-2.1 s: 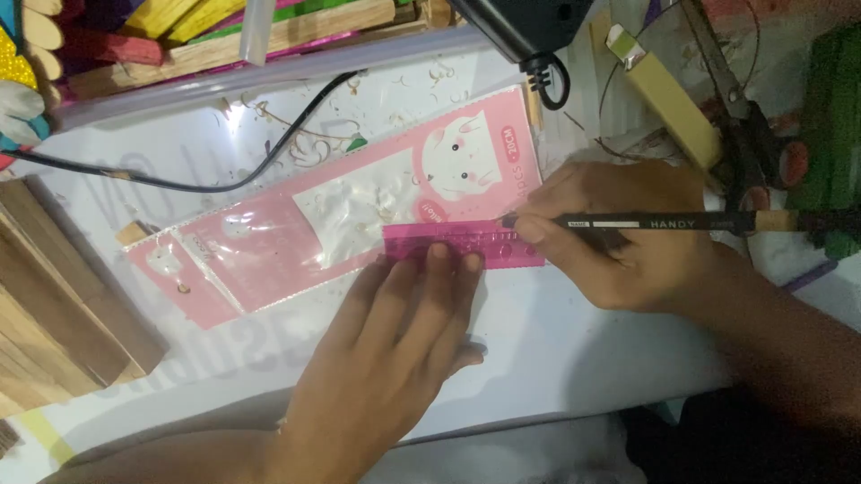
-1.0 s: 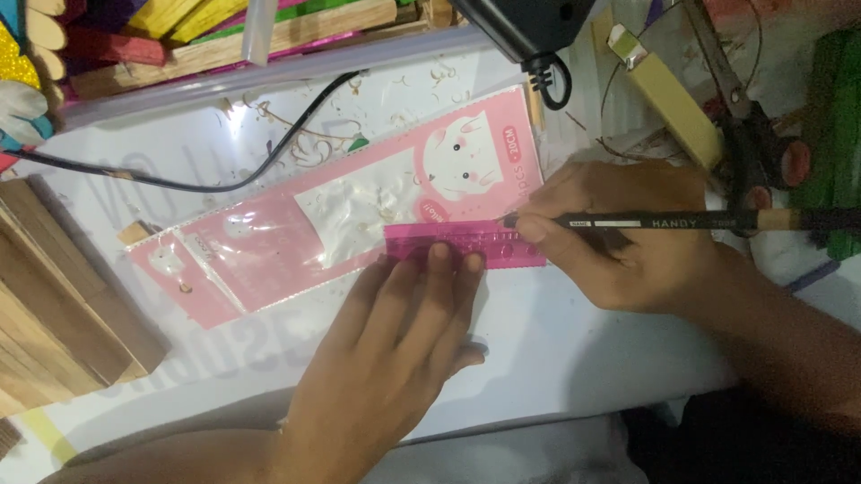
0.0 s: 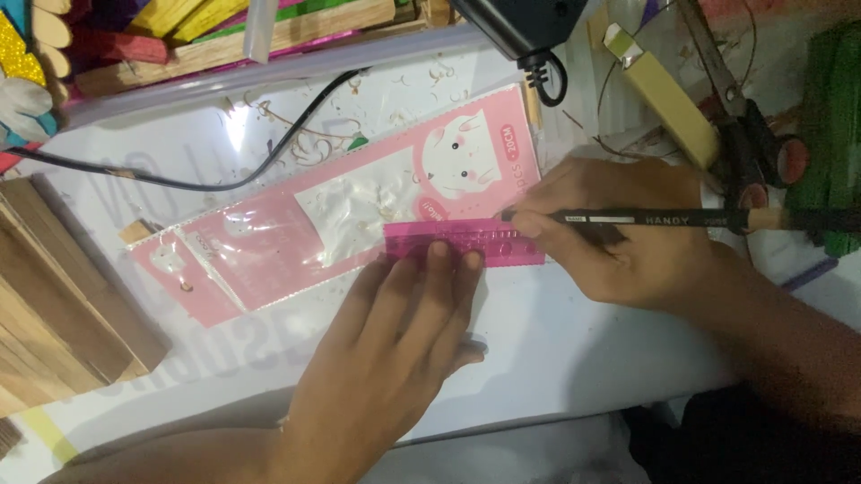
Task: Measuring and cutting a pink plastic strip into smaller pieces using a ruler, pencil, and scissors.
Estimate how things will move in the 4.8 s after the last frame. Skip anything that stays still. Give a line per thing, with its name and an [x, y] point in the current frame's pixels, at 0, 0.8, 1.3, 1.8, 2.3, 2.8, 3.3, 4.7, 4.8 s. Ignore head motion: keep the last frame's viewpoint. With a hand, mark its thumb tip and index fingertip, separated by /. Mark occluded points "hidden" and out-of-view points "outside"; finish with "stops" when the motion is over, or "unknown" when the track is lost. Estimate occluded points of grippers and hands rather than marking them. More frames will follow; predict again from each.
clear stencil ruler: [500, 247] [501, 247] [501, 247] [501, 247] [502, 248] [501, 247] [501, 247] [565, 292] [565, 295]
black pencil: [675, 218] [675, 222] [676, 225] [677, 227] [676, 225] [676, 227] [674, 225] [639, 320] [641, 324]
left hand: [492, 346]/[470, 262] [494, 345]/[469, 262] [493, 345]/[468, 261] [494, 345]/[471, 262] [493, 346]/[471, 263] [493, 346]/[472, 262] [492, 347]/[471, 262] [438, 258]/[421, 219] [444, 260]/[412, 243]
right hand: [516, 217]/[519, 209] [517, 221]/[520, 217] [519, 221]/[520, 216] [519, 225]/[521, 217] [518, 222]/[523, 217] [519, 218]/[524, 213] [515, 216]/[520, 214] [571, 325]/[601, 301] [572, 326]/[604, 305]

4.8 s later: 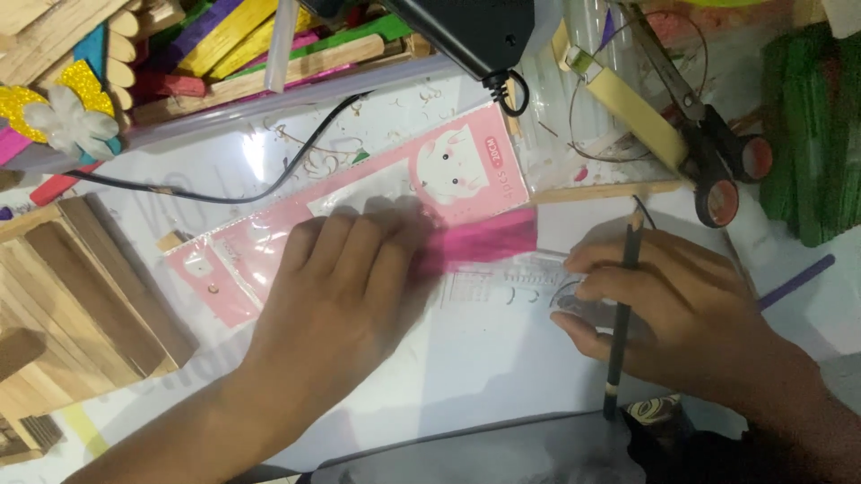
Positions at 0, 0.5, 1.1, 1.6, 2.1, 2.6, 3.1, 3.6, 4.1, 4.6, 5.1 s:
pink strip panel: [460, 243] [457, 234] [429, 209] [434, 209] [444, 228] [444, 235] [472, 231] [489, 242] [429, 197] [435, 195] [436, 230]
clear stencil ruler: [552, 286] [558, 279] [519, 239] [515, 229] [520, 242] [542, 256] [552, 255] [559, 252] [585, 254] [571, 238] [579, 230]
black pencil: [623, 311] [644, 309] [563, 272] [572, 259] [567, 270] [612, 283] [644, 277] [659, 277] [706, 280] [683, 260] [693, 263]
left hand: [436, 255]/[406, 240] [423, 285]/[413, 271] [457, 314]/[404, 336] [465, 269]/[417, 150] [490, 296]/[447, 176] [467, 332]/[401, 167] [474, 280]/[407, 236] [441, 275]/[429, 275] [373, 195]/[366, 220] [424, 222]/[464, 174] [382, 235]/[387, 244]
right hand: [560, 317]/[587, 294] [567, 304]/[608, 298] [524, 248]/[528, 249] [519, 243]/[534, 238] [521, 254]/[529, 251] [557, 265]/[568, 267] [562, 299]/[587, 254] [567, 304]/[594, 248] [603, 306]/[647, 251] [597, 293]/[616, 227] [609, 305]/[610, 254]

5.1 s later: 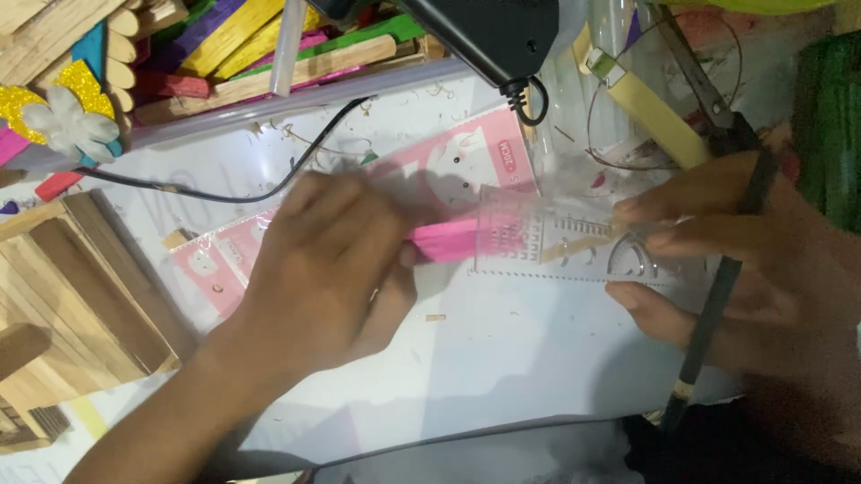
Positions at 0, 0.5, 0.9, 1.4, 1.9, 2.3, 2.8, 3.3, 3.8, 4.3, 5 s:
pink strip panel: [451, 239] [446, 209] [416, 233] [421, 228] [423, 215] [460, 247] [435, 183] [452, 189] stops
clear stencil ruler: [600, 241] [627, 229] [612, 235] [607, 238] [605, 235] [606, 235] [593, 231] [566, 239] [526, 251] [522, 233] [519, 239]
black pencil: [722, 282] [754, 283] [741, 275] [737, 279] [733, 277] [731, 278] [714, 269] [674, 267] [598, 278] [592, 268] [585, 262]
left hand: [395, 242]/[399, 251] [411, 244]/[424, 190] [404, 192]/[419, 154] [432, 240]/[421, 198] [430, 230]/[425, 171] [435, 219]/[457, 213] [430, 208]/[393, 155] [488, 269]/[437, 160] [435, 276]/[379, 302] [477, 313]/[490, 287] [468, 306]/[493, 284]
right hand: [627, 319]/[634, 270] [639, 291]/[699, 234] [640, 303]/[679, 235] [626, 302]/[676, 238] [626, 291]/[674, 235] [622, 293]/[674, 236] [614, 285]/[653, 220] [577, 276]/[613, 230] [534, 257]/[549, 257] [540, 239]/[550, 246] [535, 249]/[534, 248]

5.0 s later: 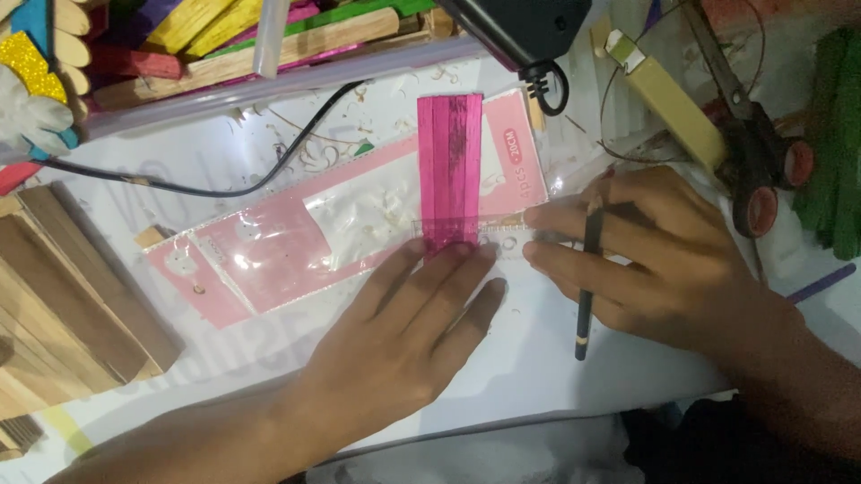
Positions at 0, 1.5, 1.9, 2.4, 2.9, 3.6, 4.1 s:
left hand: [466, 309]/[492, 286] [481, 312]/[490, 288] [488, 316]/[491, 286] [466, 311]/[493, 284] [475, 314]/[494, 284] stops

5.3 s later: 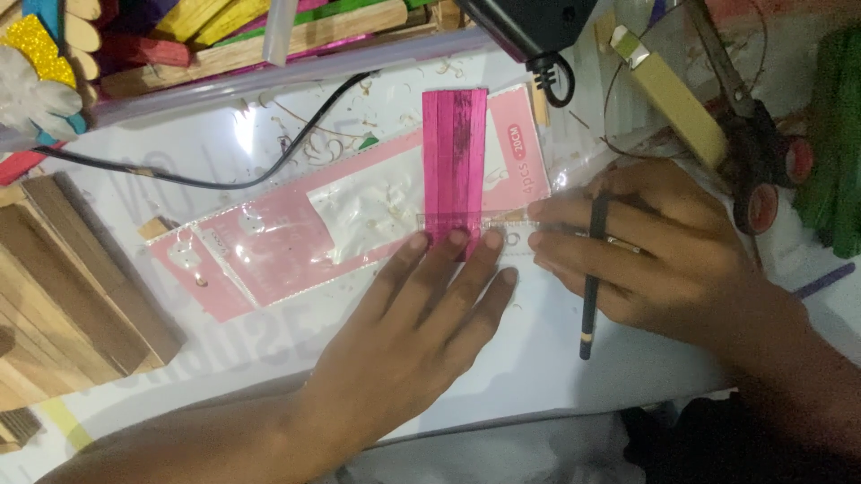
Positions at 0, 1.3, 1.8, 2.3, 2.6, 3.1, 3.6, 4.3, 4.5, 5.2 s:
black pencil: [595, 263] [634, 211] [595, 213] [595, 211] [596, 213] [597, 215] [602, 222] [632, 203] [638, 195] [655, 169]
right hand: [536, 244]/[544, 243] [488, 215]/[480, 205] [463, 226]/[451, 209] [469, 222]/[456, 205] [467, 221]/[457, 207] [467, 223]/[458, 209] [476, 222]/[467, 213] [501, 211]/[496, 208] [500, 216]/[493, 200] [506, 205]/[510, 194]

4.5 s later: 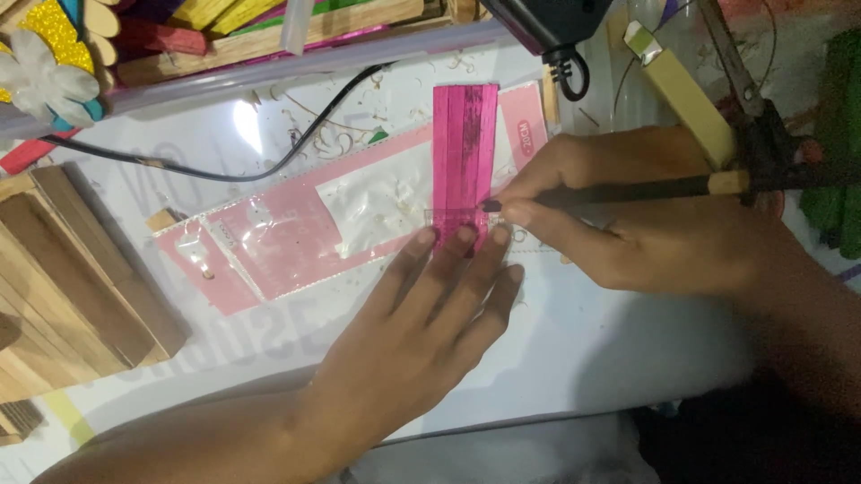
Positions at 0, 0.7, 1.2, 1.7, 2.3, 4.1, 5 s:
clear stencil ruler: [526, 231] [526, 231] [526, 232] [525, 233] [526, 232] [522, 274] [522, 274]
black pencil: [652, 190] [671, 163] [661, 172] [645, 188] [630, 209] [641, 191] hidden
left hand: [474, 309]/[507, 272] [475, 311]/[509, 272] [479, 312]/[509, 273] [475, 310]/[508, 273] [475, 312]/[509, 274] [371, 64]/[357, 73] [353, 153]/[345, 154]
right hand: [512, 210]/[505, 194] [518, 200]/[522, 189] [521, 203]/[516, 188] [503, 207]/[507, 210] [494, 216]/[506, 216] [534, 243]/[506, 203] [561, 155]/[435, 135]

